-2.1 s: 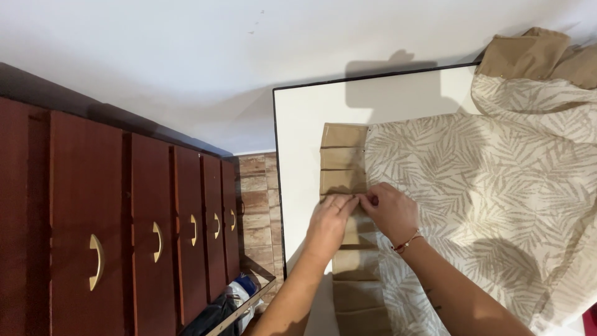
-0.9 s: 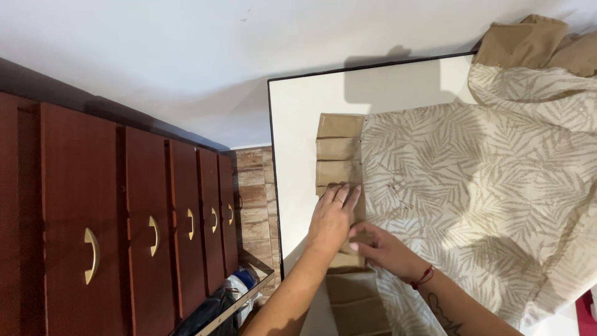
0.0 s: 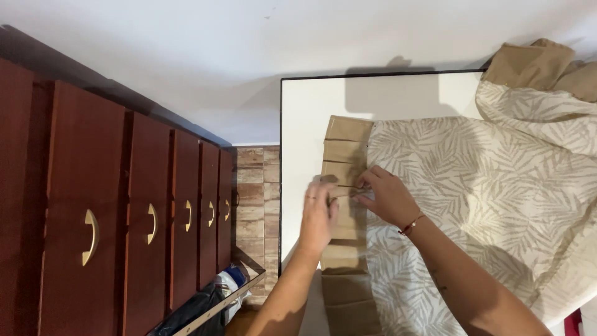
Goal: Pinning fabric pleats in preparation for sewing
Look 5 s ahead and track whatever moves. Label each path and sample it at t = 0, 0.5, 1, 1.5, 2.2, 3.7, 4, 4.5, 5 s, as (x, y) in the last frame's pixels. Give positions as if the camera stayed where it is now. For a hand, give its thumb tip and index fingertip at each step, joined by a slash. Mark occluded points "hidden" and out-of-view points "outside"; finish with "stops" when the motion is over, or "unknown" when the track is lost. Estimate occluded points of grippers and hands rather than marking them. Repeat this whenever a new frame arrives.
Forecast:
left hand: (337, 203)/(336, 187) (333, 196)/(320, 191) (333, 201)/(321, 190) (337, 196)/(330, 186) (331, 191)/(322, 193) (346, 209)/(362, 188) (361, 211)/(361, 189) (365, 218)/(363, 189) (368, 217)/(364, 189)
right hand: (357, 201)/(358, 186) (358, 201)/(359, 185) (360, 198)/(356, 187) (358, 193)/(357, 187) (361, 196)/(366, 184) (353, 283)/(342, 266) (407, 215)/(412, 204) (411, 218)/(415, 213) (412, 214)/(414, 206)

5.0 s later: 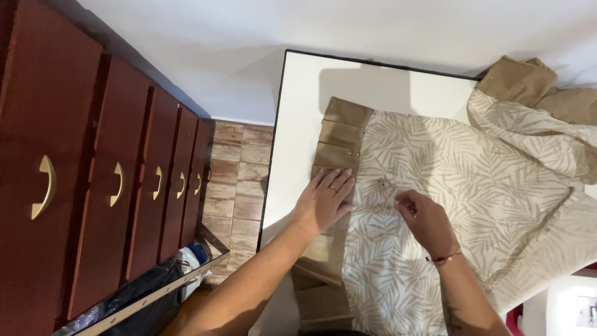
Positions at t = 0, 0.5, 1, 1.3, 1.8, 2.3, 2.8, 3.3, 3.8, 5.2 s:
tan pleated fabric strip: (328, 217) (328, 217) (329, 216) (329, 217) (329, 217) (332, 214) (333, 215) (332, 216) (332, 215) (335, 249)
small sewing pin: (396, 206) (355, 175) (355, 178) (354, 175) (354, 177) (352, 176) (352, 174) (357, 174) (354, 174) hidden
left hand: (354, 207)/(354, 179) (352, 206)/(355, 182) (353, 205)/(356, 183) (353, 203)/(356, 184) (351, 204)/(352, 186) (339, 188)/(343, 184) (341, 191)/(343, 187) (340, 192)/(343, 184) (346, 203)/(348, 178) (307, 287)/(305, 261)
right hand: (397, 208)/(399, 201) (366, 180)/(358, 177) (364, 182)/(356, 181) (365, 183)/(354, 182) (362, 179)/(355, 177) (359, 182)/(355, 177) (357, 182)/(354, 177) (367, 186)/(363, 175) (362, 194)/(357, 180) (424, 247)/(424, 235)

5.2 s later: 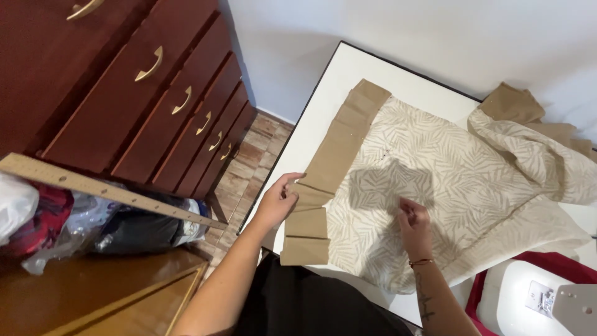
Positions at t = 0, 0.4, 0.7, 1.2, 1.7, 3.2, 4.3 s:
tan pleated fabric strip: (326, 173) (322, 177) (320, 173) (331, 164) (335, 159) stops
left hand: (295, 196)/(300, 177) (289, 193)/(298, 184) (282, 188)/(289, 181) (291, 207)/(298, 206) (328, 157)/(328, 147) (330, 140)/(324, 143) (340, 152)/(348, 147)
right hand: (400, 212)/(402, 202) (394, 218)/(401, 204) (327, 233)/(329, 217) (340, 167)/(351, 158) (347, 165)/(349, 156) (351, 157)/(360, 157) (348, 154)/(360, 155)

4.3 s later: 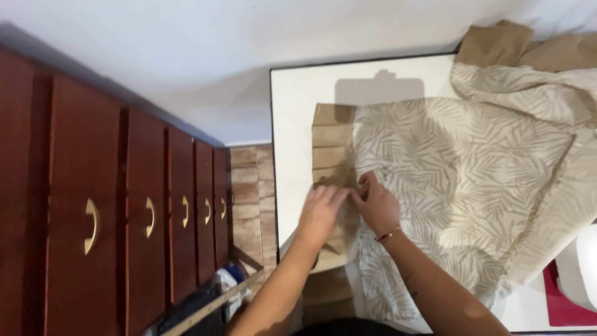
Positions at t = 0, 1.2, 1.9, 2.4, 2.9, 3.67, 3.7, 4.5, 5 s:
tan pleated fabric strip: (338, 207) (336, 217) (339, 220) (337, 213) stops
small sewing pin: hidden hidden hidden hidden hidden (398, 183) (398, 184) (391, 186) (362, 190)
left hand: (341, 203)/(346, 192) (350, 209)/(354, 191) (351, 217)/(352, 194) (354, 219)/(353, 193) (355, 222)/(354, 196) (358, 224)/(355, 197) stops
right hand: (349, 194)/(361, 186) (335, 329)/(352, 331) (398, 191)/(402, 186) (387, 181)/(392, 178) (391, 187)/(392, 183) (398, 191)/(401, 184) (398, 191)/(401, 183) (394, 191)/(392, 183) (370, 194)/(364, 191)

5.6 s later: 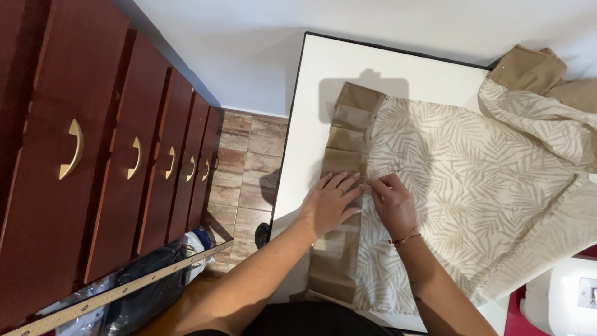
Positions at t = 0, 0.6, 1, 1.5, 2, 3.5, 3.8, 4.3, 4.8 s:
left hand: (361, 211)/(364, 187) (360, 209)/(363, 187) (354, 207)/(356, 184) (353, 196)/(358, 186) (353, 199)/(358, 186) (354, 210)/(355, 182) (320, 219)/(318, 196) (331, 220)/(327, 193) (330, 220)/(332, 201)
right hand: (374, 187)/(369, 183) (376, 186)/(365, 184) (370, 183)/(366, 182) (368, 186)/(362, 182) (368, 184)/(364, 181) (401, 172)/(402, 163) (358, 228)/(370, 217) (358, 222)/(359, 206) (354, 222)/(355, 208)

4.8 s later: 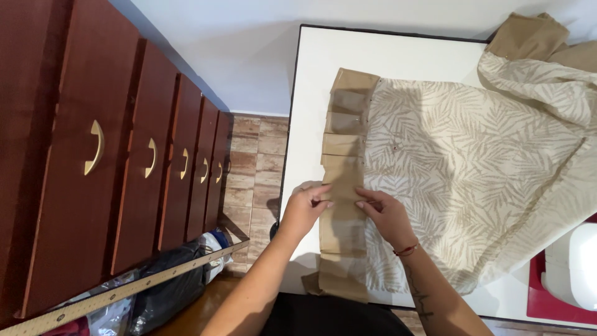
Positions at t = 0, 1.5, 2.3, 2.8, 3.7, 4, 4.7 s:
left hand: (332, 203)/(333, 185) (332, 184)/(322, 186) (348, 204)/(358, 185) (348, 204)/(359, 185) (346, 197)/(364, 184) (357, 199)/(365, 186) (361, 205)/(363, 182)
right hand: (357, 204)/(356, 190) (355, 184)/(364, 189) (359, 186)/(370, 183) (368, 214)/(370, 211) (345, 255)/(338, 250) (350, 261)/(346, 260) (342, 264)/(340, 253)

